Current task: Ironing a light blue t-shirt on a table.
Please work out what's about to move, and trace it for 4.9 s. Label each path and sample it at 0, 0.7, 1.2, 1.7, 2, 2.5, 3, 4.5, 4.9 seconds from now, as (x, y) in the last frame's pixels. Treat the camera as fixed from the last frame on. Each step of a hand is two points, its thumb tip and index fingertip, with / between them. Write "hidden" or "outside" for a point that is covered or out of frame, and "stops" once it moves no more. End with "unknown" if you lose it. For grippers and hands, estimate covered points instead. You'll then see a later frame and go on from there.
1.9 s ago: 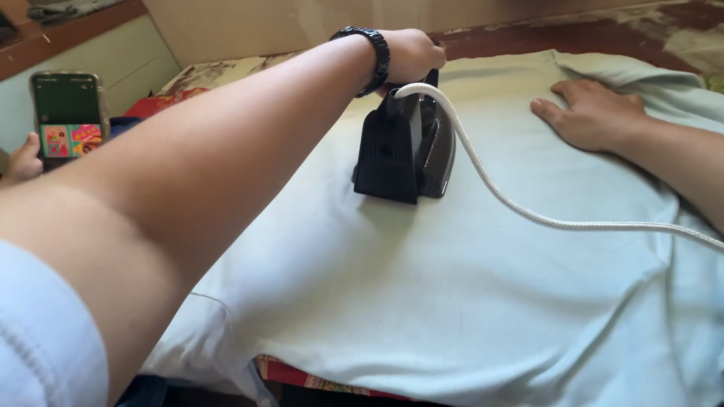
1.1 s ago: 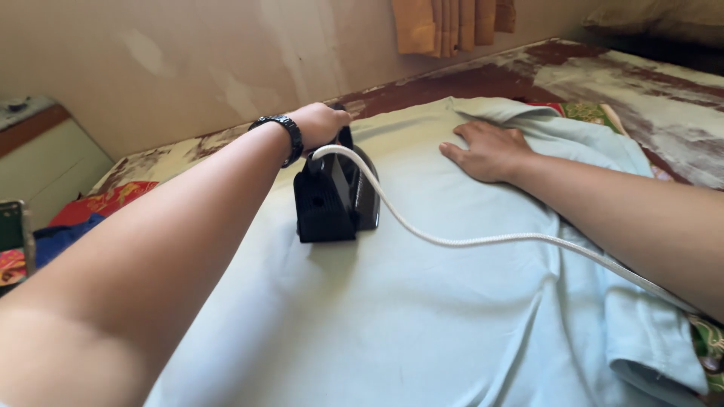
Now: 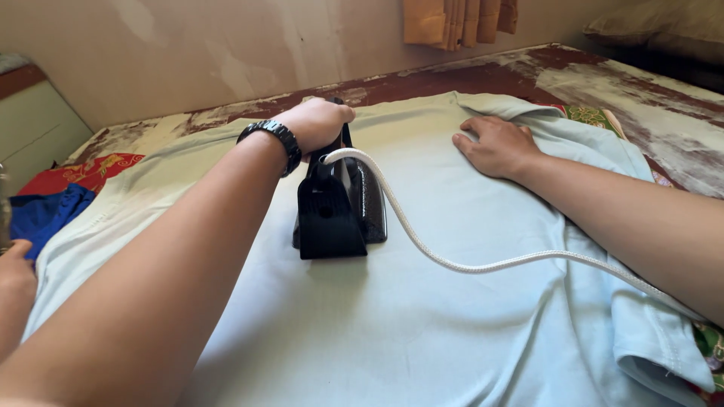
black corded clothes iron: (339, 192) (337, 197) (340, 190) (352, 176) (359, 201) (370, 181) (387, 175) (416, 171) (417, 175)
left hand: (350, 111)/(339, 137) (350, 111)/(342, 137) (347, 108)/(334, 134) (369, 98)/(357, 125) (383, 114)/(374, 147) (392, 98)/(386, 129) (412, 94)/(405, 120) (449, 87)/(440, 113) (451, 86)/(441, 116)
right hand: (455, 138)/(466, 127) (454, 139)/(465, 128) (455, 138)/(464, 126) (454, 138)/(464, 127) (454, 139)/(464, 128) (455, 138)/(465, 127) (451, 134)/(465, 121) (498, 108)/(496, 107) (493, 109)/(495, 107)

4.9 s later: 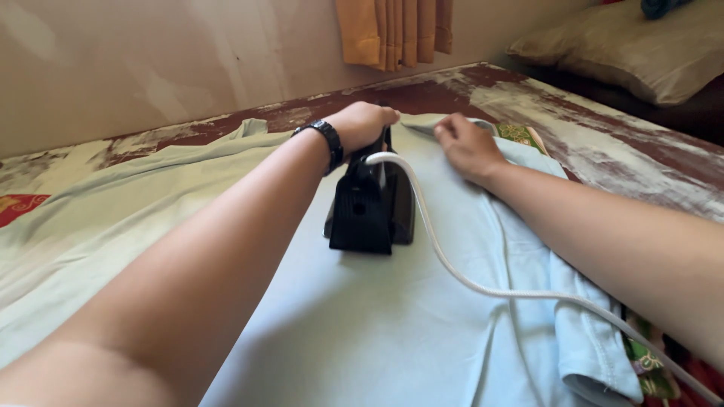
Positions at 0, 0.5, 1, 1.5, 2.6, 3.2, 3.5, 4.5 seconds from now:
black corded clothes iron: (370, 196) (383, 174) (398, 175) (407, 189) (430, 176) (433, 198) (419, 178) (409, 206)
left hand: (396, 111)/(389, 139) (415, 98)/(406, 117) (430, 96)/(424, 119) (438, 106)/(434, 131) (460, 101)/(455, 123) (465, 113)/(454, 139) (431, 108)/(430, 121) (430, 118)/(419, 144)
right hand: (435, 132)/(437, 129) (477, 102)/(469, 117) (475, 110)/(472, 115) (472, 119)/(472, 120) (480, 122)/(475, 120) (486, 121)/(485, 120) (473, 151)/(475, 145) (489, 126)/(496, 130)

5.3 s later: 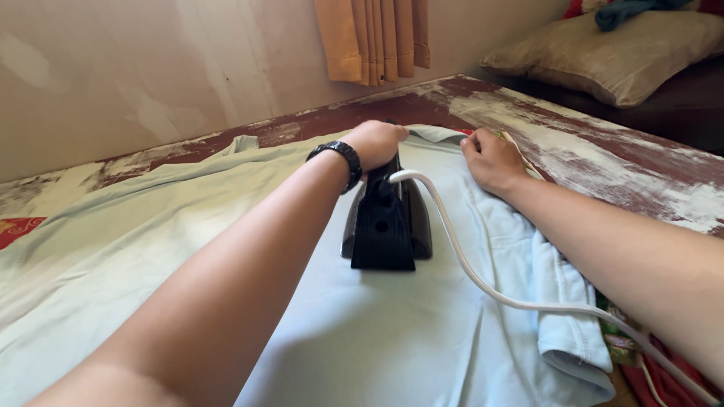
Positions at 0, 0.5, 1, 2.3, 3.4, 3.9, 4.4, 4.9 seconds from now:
black corded clothes iron: (386, 213) (381, 194) (374, 179) (350, 204) (349, 185) (348, 212) (356, 205) (350, 194)
left hand: (406, 129)/(396, 155) (382, 122)/(381, 139) (378, 108)/(375, 124) (348, 128)/(349, 148) (360, 113)/(356, 131) (368, 130)/(361, 153) (359, 118)/(354, 142) (350, 117)/(346, 135)
right hand: (464, 141)/(470, 145) (463, 143)/(470, 145) (461, 147)/(467, 147) (462, 149)/(464, 148) (463, 156)/(470, 151) stops

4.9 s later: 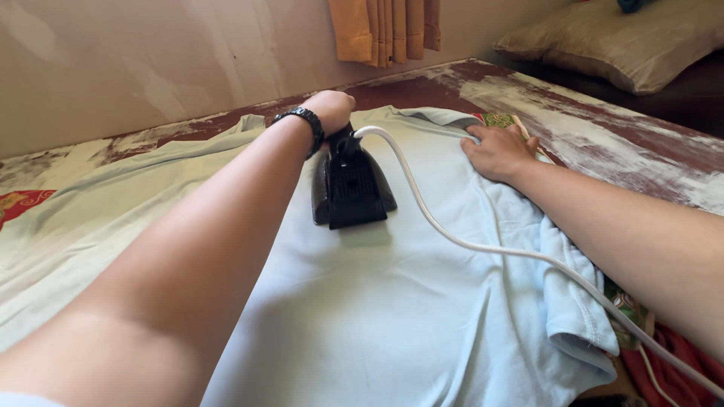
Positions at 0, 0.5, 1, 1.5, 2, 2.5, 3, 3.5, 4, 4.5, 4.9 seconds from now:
black corded clothes iron: (352, 179) (337, 206) (341, 185) (340, 238) (350, 217) (343, 197) (327, 220) (332, 183) (309, 194) (300, 211) (295, 182)
left hand: (352, 99)/(348, 118) (348, 121)/(339, 145) (342, 112)/(339, 128) (363, 156)/(358, 162) (373, 121)/(360, 152) (340, 120)/(340, 132) (328, 129)/(325, 151) (315, 115)/(322, 129) (289, 126)/(295, 140) (295, 114)/(289, 142) (275, 122)/(277, 137)

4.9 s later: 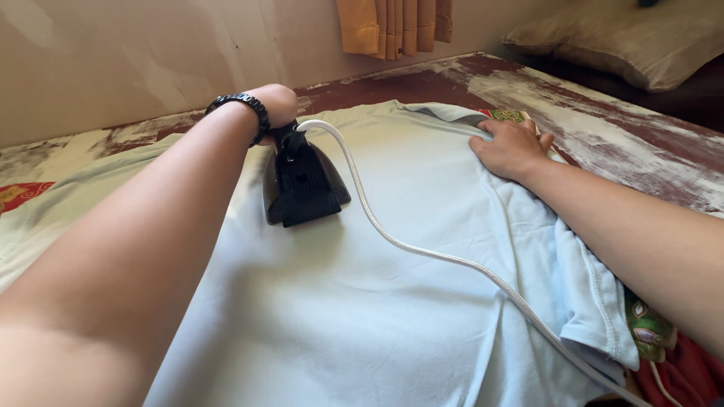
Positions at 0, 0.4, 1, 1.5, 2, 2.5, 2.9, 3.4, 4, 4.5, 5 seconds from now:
black corded clothes iron: (303, 175) (301, 202) (300, 199) (302, 192) (292, 188) (321, 179) (303, 182) (254, 181) (268, 181) (296, 189) (279, 176)
left hand: (284, 114)/(285, 129) (283, 131)/(286, 146) (282, 125)/(288, 142) (282, 117)/(285, 138) (160, 164)/(162, 178) (104, 233)/(87, 220) (22, 260)/(31, 244) (6, 264)/(23, 246) (13, 262)/(23, 248) (8, 270)/(17, 254) (9, 268)/(18, 253)
right hand: (473, 144)/(480, 129) (472, 144)/(479, 131) (472, 145)/(480, 132) (432, 113)/(440, 119) (237, 154)/(272, 122) (307, 166)/(282, 120) (266, 157)/(247, 122) (205, 156)/(182, 123) (214, 159)/(196, 125) (248, 166)/(229, 132) (233, 148)/(216, 114)

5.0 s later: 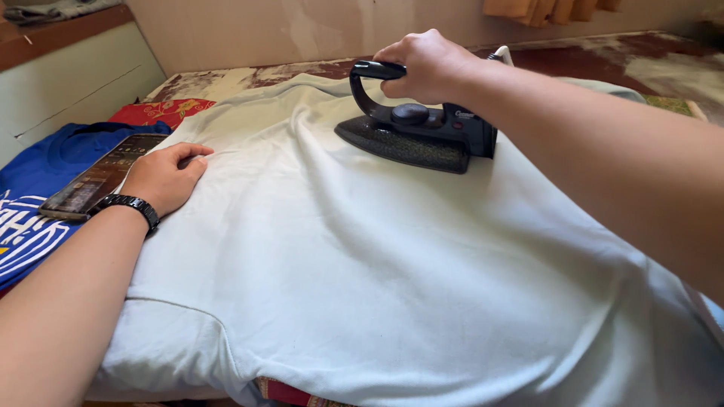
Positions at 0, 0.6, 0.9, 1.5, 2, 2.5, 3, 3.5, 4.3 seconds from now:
black corded clothes iron: (421, 127) (466, 136) (471, 126) (528, 122) (569, 147) (563, 125) (582, 130) (580, 152) (469, 145)
right hand: (390, 91)/(379, 58) (438, 97)/(429, 62) (444, 89)/(434, 56) (498, 82)/(500, 46) (537, 102)/(539, 63) (532, 81)/(534, 48) (555, 90)/(559, 49) (546, 116)/(541, 76) (435, 111)/(425, 76)

